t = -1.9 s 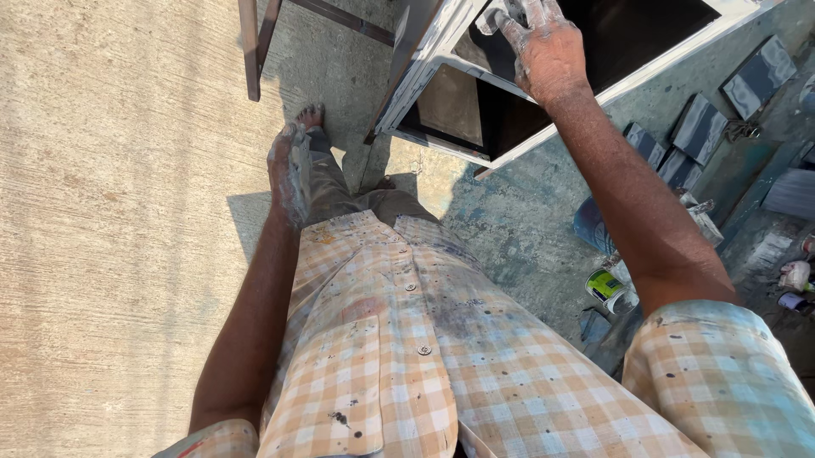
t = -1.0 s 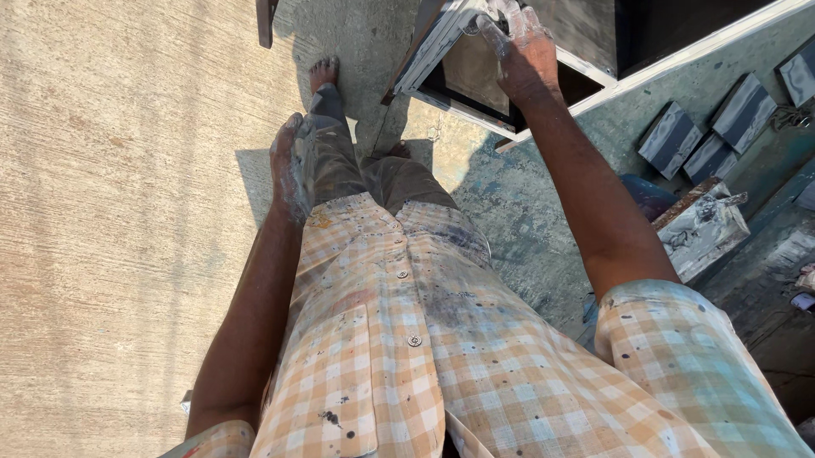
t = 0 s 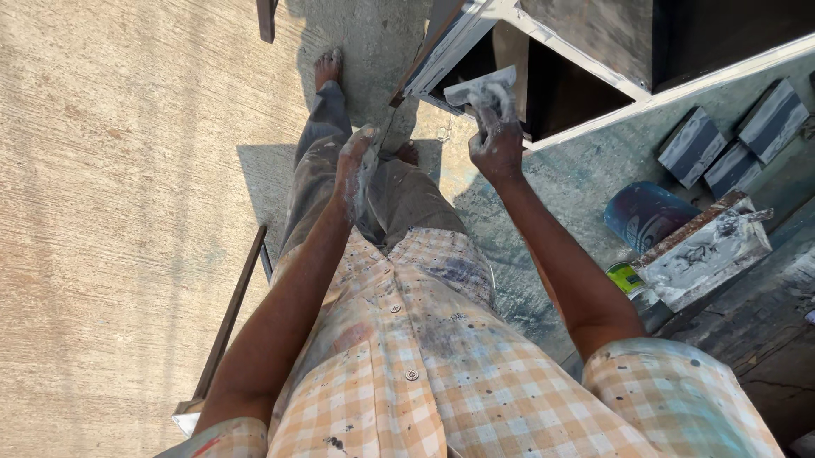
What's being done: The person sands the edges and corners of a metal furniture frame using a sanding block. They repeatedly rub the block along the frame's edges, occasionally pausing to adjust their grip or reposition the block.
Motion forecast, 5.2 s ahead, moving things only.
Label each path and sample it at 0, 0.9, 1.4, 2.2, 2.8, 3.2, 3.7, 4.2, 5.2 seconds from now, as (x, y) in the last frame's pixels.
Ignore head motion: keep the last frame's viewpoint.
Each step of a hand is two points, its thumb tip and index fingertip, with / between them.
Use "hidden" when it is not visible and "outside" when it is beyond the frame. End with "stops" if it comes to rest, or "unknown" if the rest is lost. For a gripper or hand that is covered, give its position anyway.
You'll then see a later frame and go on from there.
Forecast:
putty-covered flat scraper: (483, 89) (441, 118) (435, 93) (464, 91) (485, 52) (404, 130) outside outside (507, 17)
left hand: (370, 131)/(387, 129) (338, 147)/(352, 157) (313, 179)/(313, 176) (310, 175)/(314, 187) (309, 167)/(318, 159) (349, 126)/(394, 121) (332, 94)/(381, 56) (285, 126)/(322, 94) (282, 145)/(315, 114)
right hand: (483, 130)/(478, 91) (459, 154)/(444, 122) (454, 134)/(433, 110) (477, 132)/(460, 102) (504, 106)/(485, 69) (463, 171)/(433, 122) (598, 53)/(562, 2) (620, 42)/outside (515, 100)/(521, 75)

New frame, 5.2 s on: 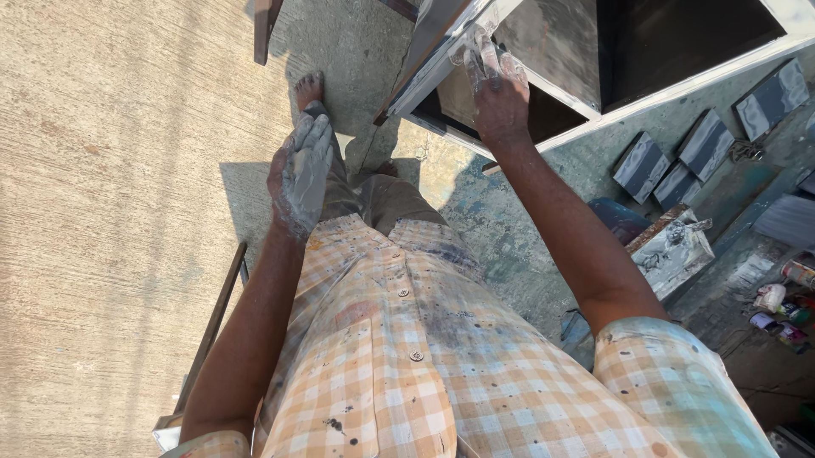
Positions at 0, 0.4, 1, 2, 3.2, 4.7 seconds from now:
putty-covered flat scraper: (472, 42) (460, 69) (420, 101) (419, 119) (426, 117) (453, 18)
left hand: (278, 145)/(306, 119) (271, 156)/(298, 132) (293, 151)/(314, 137) (299, 151)/(315, 141) (300, 159)/(318, 145) outside
right hand: (481, 113)/(486, 91) (472, 120)/(461, 87) (440, 145)/(421, 117) (423, 157)/(413, 126) (431, 156)/(425, 126) (443, 110)/(452, 40)

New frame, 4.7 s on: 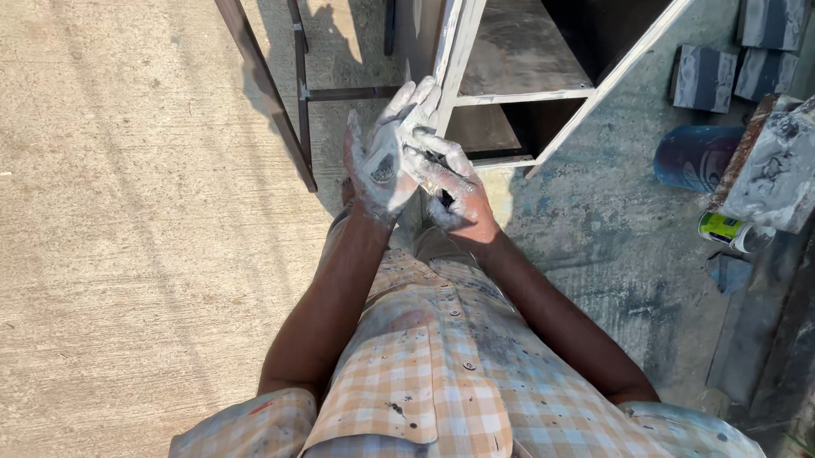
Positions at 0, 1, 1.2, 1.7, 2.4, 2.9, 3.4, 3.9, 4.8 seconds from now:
putty-covered flat scraper: (410, 144) (498, 102) (489, 146) (461, 164) (461, 180) (493, 174) (511, 161) outside (656, 15)
left hand: (348, 121)/(410, 94) (318, 155)/(350, 146) (351, 158)/(379, 152) (351, 123)/(373, 120) (378, 153)/(395, 149) (452, 165)/(461, 162) (451, 106)/(454, 102) (459, 84)/(458, 83) (461, 83)/(463, 83)
right hand: (436, 195)/(414, 161) (485, 145)/(496, 134) (478, 169)/(475, 166) (458, 186)/(440, 177) (451, 196)/(444, 190) (490, 205)/(488, 187) (545, 183)/(526, 159) (649, 6)/outside (618, 27)/(655, 24)

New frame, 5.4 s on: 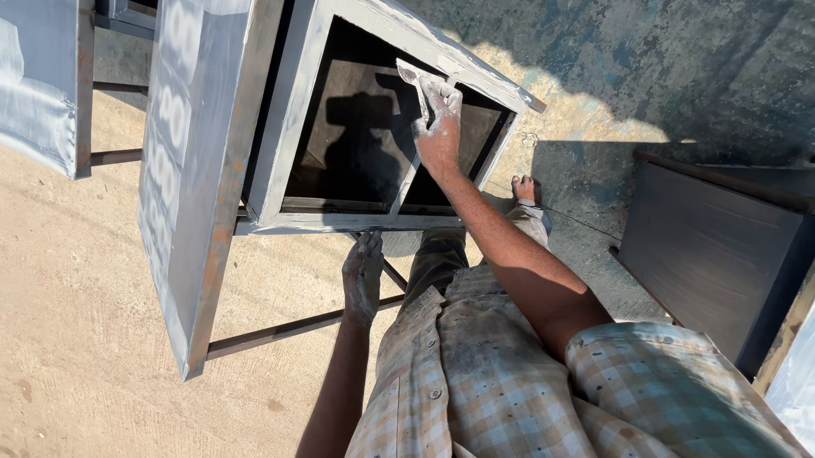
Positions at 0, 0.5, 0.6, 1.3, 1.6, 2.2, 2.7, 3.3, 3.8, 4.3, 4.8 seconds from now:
putty-covered flat scraper: (415, 78) (460, 85) (460, 77) (501, 98) (505, 117) (514, 107) (391, 215) (343, 5) (342, 21) (367, 49) (373, 82)
left hand: (357, 254)/(370, 232) (367, 253)/(379, 235) (368, 252)/(379, 236) (386, 249)/(397, 236) (394, 248)/(404, 237) (404, 243)/(413, 233) (353, 188)/(380, 160) (304, 252)/(326, 218) (307, 257)/(327, 228) (314, 251)/(336, 220) (317, 253)/(338, 224)
right hand: (421, 119)/(433, 75) (454, 123)/(464, 83) (457, 125)/(470, 85) (495, 136)/(502, 102) (501, 147)/(507, 114) (509, 144)/(522, 122) (425, 248)/(405, 220) (356, 60)/(362, 13) (352, 76)/(362, 31) (381, 96)/(385, 65) (387, 122)/(393, 92)

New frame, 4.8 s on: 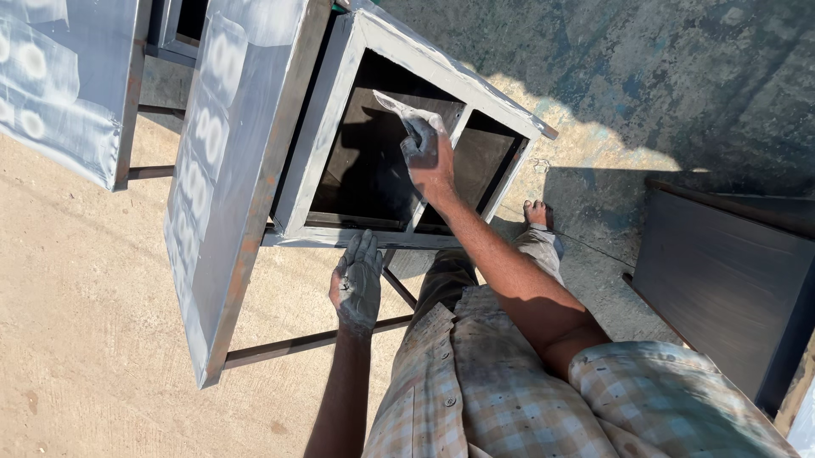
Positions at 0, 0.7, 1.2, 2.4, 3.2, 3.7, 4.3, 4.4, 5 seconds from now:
putty-covered flat scraper: (396, 108) (470, 78) (477, 100) (534, 132) (474, 251) (444, 282) (471, 98) (467, 98) (461, 116)
left hand: (336, 267)/(357, 240) (358, 273)/(370, 234) (365, 270)/(383, 230) (409, 237)/(425, 219) (422, 230)/(437, 206) (412, 230)/(417, 218) (414, 274)/(420, 257) (409, 276)/(416, 259) (412, 256)/(420, 241)
right hand: (408, 144)/(414, 117) (470, 116)/(475, 87) (486, 131)/(492, 100) (539, 162)/(542, 136) (505, 260)/(486, 240) (471, 280)/(457, 270) (468, 137)/(482, 106) (464, 143)/(478, 110) (470, 148)/(471, 123)

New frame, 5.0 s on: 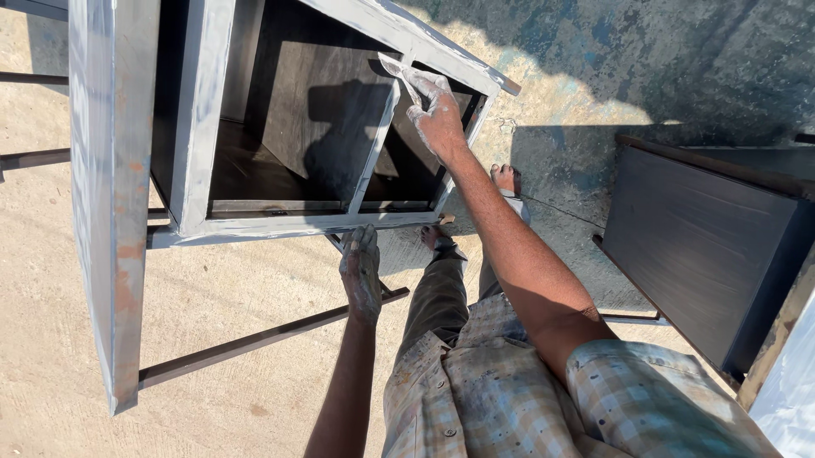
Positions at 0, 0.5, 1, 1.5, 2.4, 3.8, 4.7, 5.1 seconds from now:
putty-covered flat scraper: (397, 71) (390, 201) (390, 226) (398, 112) (390, 135) (375, 235) (366, 295) (424, 79)
left hand: (351, 246)/(362, 225) (307, 208)/(334, 175) (361, 225)/(379, 204) (373, 268)/(384, 252) (363, 293)/(374, 278) (352, 283)/(363, 264) (327, 283)/(350, 249) (335, 280)/(360, 245)
right hand: (412, 112)/(411, 80) (424, 221)/(412, 194) (422, 248)/(406, 226) (434, 148)/(405, 124) (423, 162)/(390, 147) (407, 260)/(385, 243) (404, 315)/(373, 300) (427, 121)/(427, 85)

